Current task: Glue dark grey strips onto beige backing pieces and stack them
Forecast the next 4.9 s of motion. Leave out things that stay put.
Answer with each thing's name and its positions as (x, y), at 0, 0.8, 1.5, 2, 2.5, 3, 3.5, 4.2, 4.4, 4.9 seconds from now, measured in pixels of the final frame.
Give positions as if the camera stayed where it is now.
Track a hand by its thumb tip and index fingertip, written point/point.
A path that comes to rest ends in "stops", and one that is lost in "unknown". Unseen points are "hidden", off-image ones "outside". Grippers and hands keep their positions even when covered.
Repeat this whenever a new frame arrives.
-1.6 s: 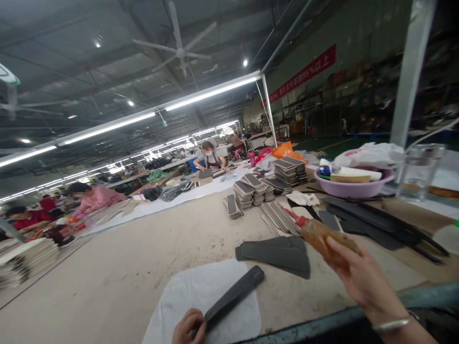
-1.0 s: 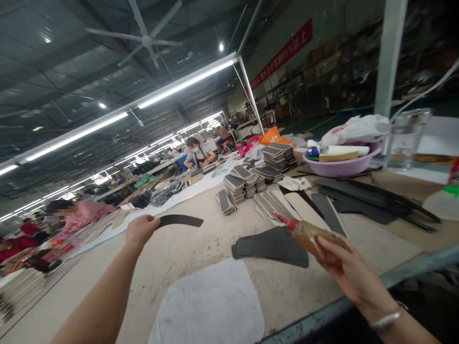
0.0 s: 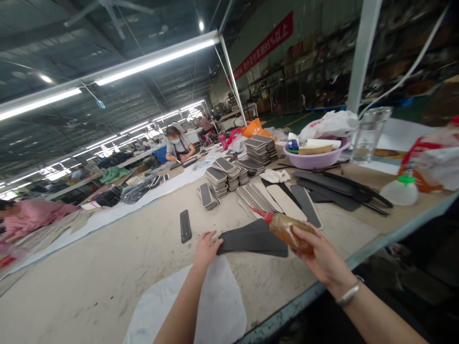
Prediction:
glue bottle with red nozzle: (289, 231) (293, 235) (291, 233) (292, 234) (280, 253) outside (234, 332) (254, 301) outside (262, 294)
dark grey strip: hidden (252, 236) (251, 237) (252, 242) (226, 304) (223, 305) stops
left hand: (219, 239)/(215, 233) (230, 249)/(230, 235) (231, 250)/(232, 245) (229, 247)/(229, 250) (194, 333)/(193, 335) outside outside stops
right hand: (295, 229)/(299, 222) (298, 232)/(302, 226) (299, 233)/(303, 226) (300, 233)/(305, 227) (286, 255)/(288, 240) outside/(229, 338) (249, 341)/(234, 325) (262, 311)/(256, 292) outside/(235, 339) (269, 305)/(264, 286)

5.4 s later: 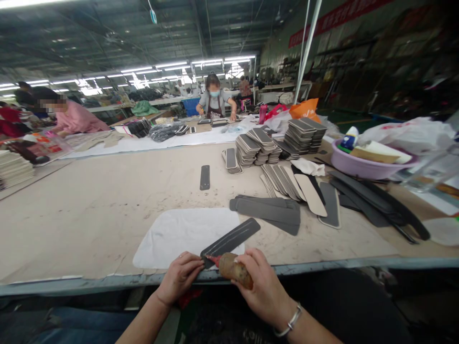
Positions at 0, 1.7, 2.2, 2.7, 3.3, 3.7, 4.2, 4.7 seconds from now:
glue bottle with red nozzle: (233, 269) (284, 244) (284, 237) (305, 226) (299, 225) (294, 223) (307, 220) (313, 220)
dark grey strip: (230, 241) (228, 242) (213, 227) (199, 211) (175, 165) (191, 179) stops
right hand: (241, 280)/(236, 264) (288, 254)/(290, 239) (287, 247)/(288, 233) (312, 227)/(316, 220) (303, 226)/(308, 217) (302, 225)/(305, 217) (316, 219)/(318, 214) (322, 221)/(327, 217)

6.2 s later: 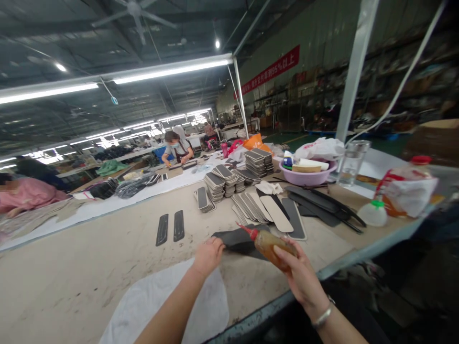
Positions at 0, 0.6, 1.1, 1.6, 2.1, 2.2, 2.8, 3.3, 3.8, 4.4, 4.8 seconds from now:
glue bottle with red nozzle: (273, 248) (249, 273) (214, 314) (202, 328) (232, 297) (240, 291) (214, 315) (206, 331) (253, 285) (236, 295) (255, 268)
dark grey strip: (240, 238) (198, 290) (201, 295) (204, 297) (207, 297) (206, 297) (208, 294) (209, 290) (208, 295) stops
left hand: (223, 246)/(222, 248) (180, 331)/(184, 329) (166, 340)/(176, 332) (170, 342)/(180, 336) (172, 343)/(182, 334) (172, 343)/(181, 336) (173, 342)/(180, 338) (173, 343)/(181, 339) (174, 343)/(181, 336) stops
right hand: (278, 248)/(284, 239) (252, 271)/(257, 258) (220, 320)/(218, 300) (213, 335)/(203, 317) (242, 306)/(233, 290) (249, 299)/(242, 283) (220, 324)/(216, 304) outside/(208, 325) (259, 294)/(254, 278) (245, 306)/(237, 290) (259, 277)/(257, 261)

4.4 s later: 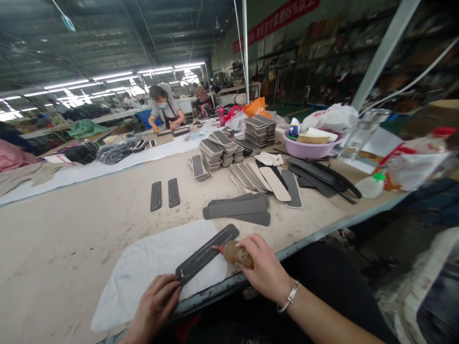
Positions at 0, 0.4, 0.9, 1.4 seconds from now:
glue bottle with red nozzle: (237, 254) (255, 232) (260, 243) (264, 241)
right hand: (245, 263)/(238, 250) (259, 239)/(259, 225) (264, 249)/(263, 234) (268, 247)/(266, 232)

